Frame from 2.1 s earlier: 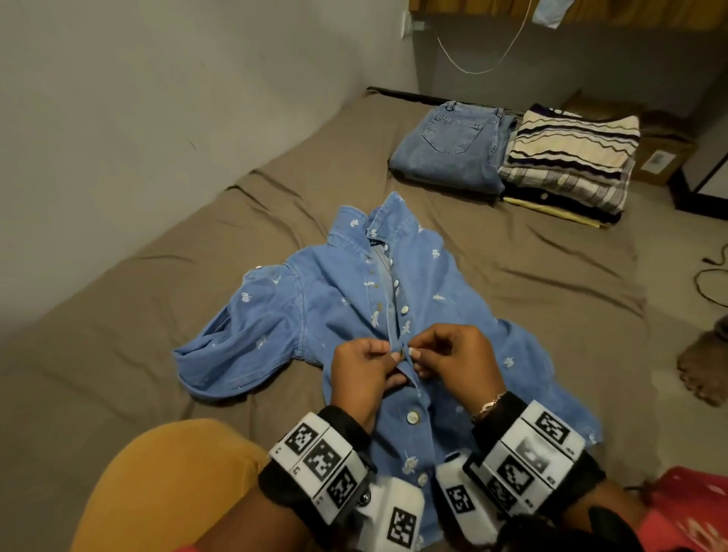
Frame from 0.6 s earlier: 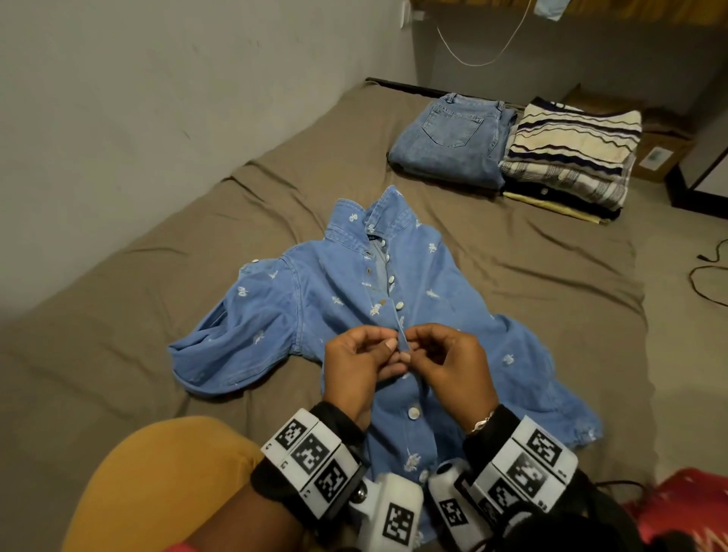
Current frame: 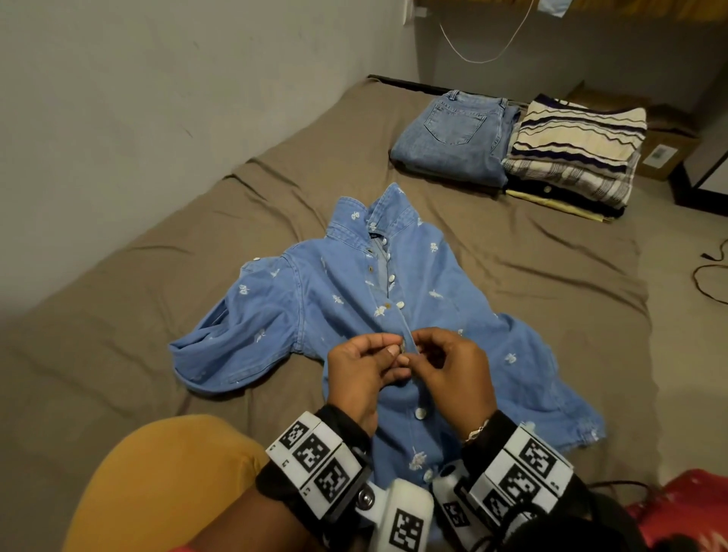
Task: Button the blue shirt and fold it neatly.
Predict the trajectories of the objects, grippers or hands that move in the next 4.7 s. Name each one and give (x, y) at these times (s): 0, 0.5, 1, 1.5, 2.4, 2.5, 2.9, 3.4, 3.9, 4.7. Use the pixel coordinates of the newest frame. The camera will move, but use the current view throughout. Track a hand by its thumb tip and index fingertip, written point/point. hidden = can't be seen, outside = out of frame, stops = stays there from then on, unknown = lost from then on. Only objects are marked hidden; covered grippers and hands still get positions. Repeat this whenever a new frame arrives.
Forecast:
blue denim shirt with white print: (383, 319) (384, 321) (382, 322) (381, 323) (381, 319) (378, 317) (378, 315) (374, 320) (377, 312) (398, 332)
left hand: (398, 347)/(403, 341) (406, 350)/(407, 343) (411, 339)/(407, 345) (394, 348)/(402, 349) (398, 335)/(406, 337) (394, 334)/(402, 335) (377, 335)/(378, 331) (393, 349)/(396, 344) (391, 337)/(405, 336) (373, 319)/(390, 317)
right hand: (402, 351)/(402, 342) (417, 349)/(415, 344) (406, 353)/(408, 350) (402, 349)/(402, 349) (395, 331)/(398, 328) (389, 334)/(398, 326) (393, 338)/(399, 335) (400, 337)/(401, 338) (407, 322)/(409, 329) (408, 388)/(400, 402)

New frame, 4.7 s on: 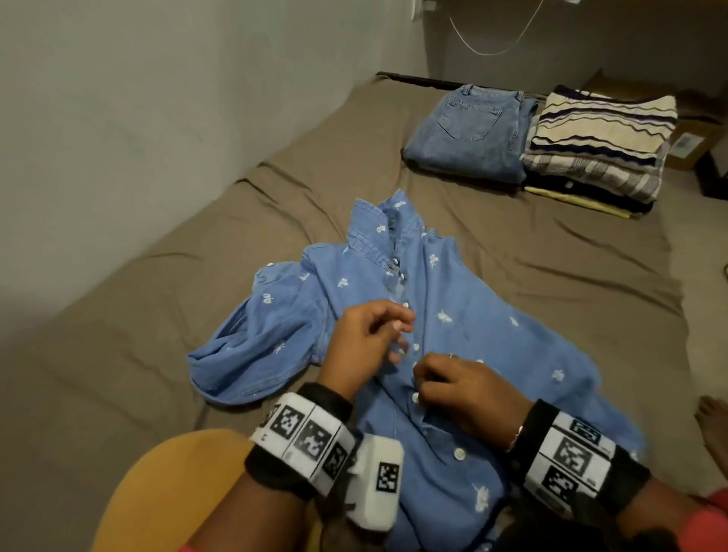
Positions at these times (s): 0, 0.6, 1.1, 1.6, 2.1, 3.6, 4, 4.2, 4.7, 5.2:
blue denim shirt with white print: (419, 341) (409, 348) (407, 355) (408, 361) (416, 370) (413, 371) (406, 349) (403, 355) (398, 354) (383, 350)
left hand: (392, 328)/(411, 326) (417, 357)/(393, 358) (396, 345)/(399, 345) (400, 342)/(407, 344) (393, 356)/(417, 342) (396, 347)/(401, 351) (390, 309)/(383, 307) (391, 327)/(358, 312) (358, 320)/(359, 326) (367, 315)/(379, 317)
right hand: (431, 401)/(422, 415) (430, 352)/(422, 351) (414, 349)/(422, 350) (407, 338)/(411, 344) (408, 332)/(415, 339) (412, 347)/(415, 355) (421, 303)/(404, 305) (411, 321)/(411, 315) (389, 320)/(385, 319) (395, 314)/(389, 315)

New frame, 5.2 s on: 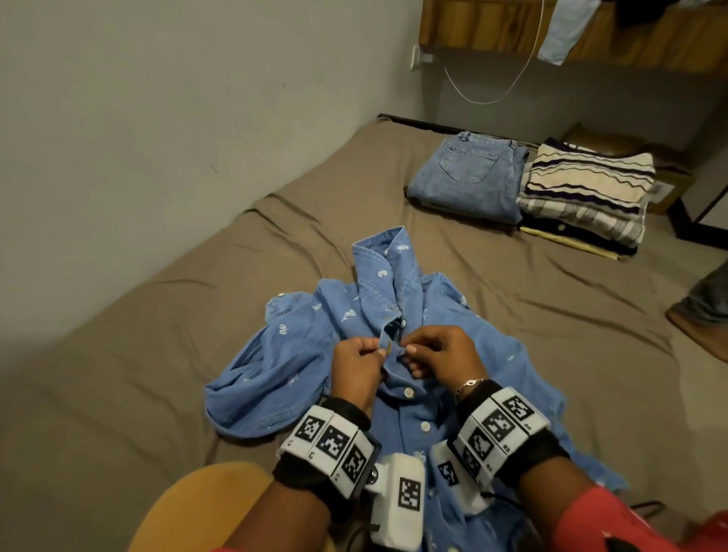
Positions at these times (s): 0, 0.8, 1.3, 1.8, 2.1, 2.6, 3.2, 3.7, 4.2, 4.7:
blue denim shirt with white print: (398, 385) (400, 386) (400, 386) (402, 387) (404, 391) (404, 397) (408, 395) (413, 398) (401, 385) (394, 378)
left hand: (382, 349)/(395, 352) (385, 350)/(392, 346) (392, 345)/(402, 340) (386, 344)/(397, 341) (392, 346)/(400, 348) (380, 359)/(389, 371) (403, 348)/(382, 365) (398, 366)/(383, 356) (371, 331)/(375, 329) (385, 324)/(380, 314)
right hand: (409, 348)/(405, 350) (400, 349)/(399, 347) (402, 347)/(387, 320) (400, 336)/(403, 338) (406, 343)/(398, 343) (424, 353)/(405, 358) (420, 356)/(414, 355) (422, 371)/(419, 346) (426, 338)/(427, 338) (402, 315)/(401, 317)

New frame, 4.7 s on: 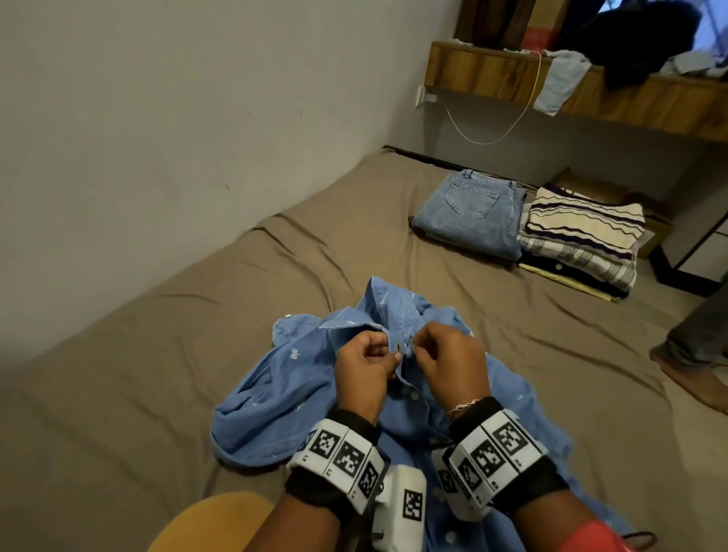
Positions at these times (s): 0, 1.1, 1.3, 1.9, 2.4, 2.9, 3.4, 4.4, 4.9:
blue denim shirt with white print: (407, 410) (404, 418) (402, 414) (402, 418) (403, 419) (399, 424) (390, 413) (477, 403) (493, 436)
left hand: (399, 353)/(397, 344) (385, 354)/(404, 346) (396, 353)/(406, 344) (399, 358)/(403, 356) (405, 360)/(407, 365) (388, 350)/(392, 372) (334, 359)/(335, 348) (380, 233)/(412, 259) (430, 339)/(435, 291)
right hand: (416, 345)/(415, 348) (404, 354)/(390, 333) (402, 348)/(390, 343) (406, 354)/(407, 350) (405, 356)/(415, 361) (400, 372)/(413, 371) (376, 314)/(386, 307) (574, 250)/(576, 277) (552, 356)/(551, 316)

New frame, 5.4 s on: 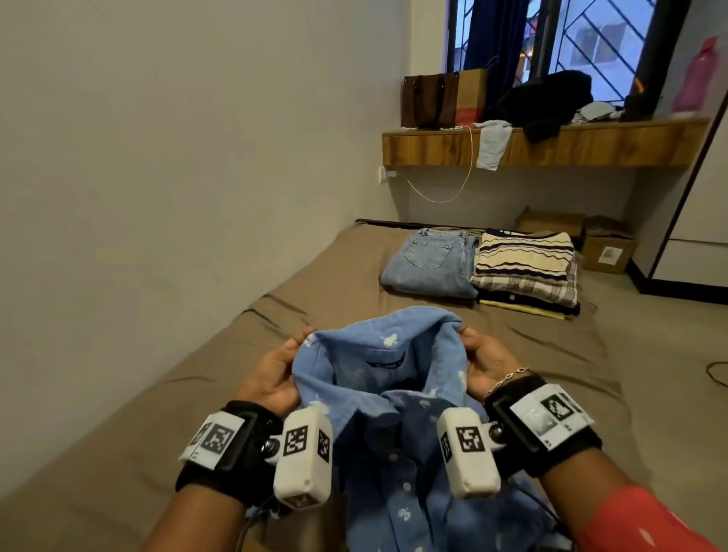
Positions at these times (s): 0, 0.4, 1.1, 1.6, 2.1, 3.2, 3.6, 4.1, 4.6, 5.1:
blue denim shirt with white print: (392, 438) (386, 459) (391, 471) (378, 396) (366, 443) (370, 318) hidden hidden hidden (347, 397)
left hand: (320, 341)/(342, 331) (335, 351)/(341, 335) (313, 402)/(307, 392) (220, 278)/(220, 280) (254, 409)/(243, 419) (188, 241)/(205, 220) unknown
right hand: (444, 328)/(441, 321) (383, 345)/(371, 334) (468, 476)/(474, 462) (495, 311)/(504, 317) (478, 456)/(494, 480) (519, 120)/(524, 113) unknown

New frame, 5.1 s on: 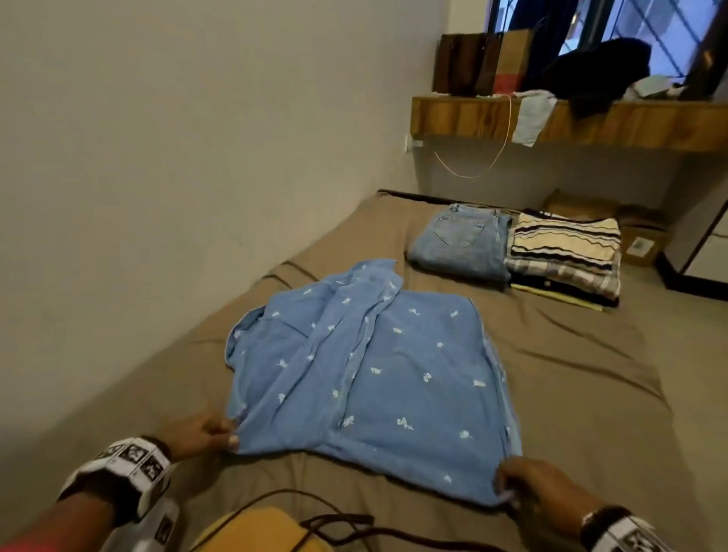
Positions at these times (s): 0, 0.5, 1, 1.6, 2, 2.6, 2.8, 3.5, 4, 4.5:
blue denim shirt with white print: (381, 376) (381, 372) (373, 395) (395, 395) (394, 396) (382, 409) (373, 391) (390, 380) (375, 394) (375, 394)
left hand: (253, 429)/(230, 446) (261, 398)/(265, 394) (258, 412)/(251, 412) (322, 358)/(304, 370) (309, 372)/(285, 391) (173, 387)/(158, 393) (244, 319)/(236, 325) (313, 301)/(302, 291) (228, 382)/(242, 363) (198, 509)/(206, 462)
right hand: (512, 496)/(491, 488) (519, 456)/(530, 459) (543, 481)/(561, 487) (560, 490)/(592, 496) (540, 475)/(580, 499) (525, 413)/(545, 426) (494, 328)/(488, 328) (485, 310)/(489, 303) (546, 422)/(553, 386) (558, 531)/(533, 487)

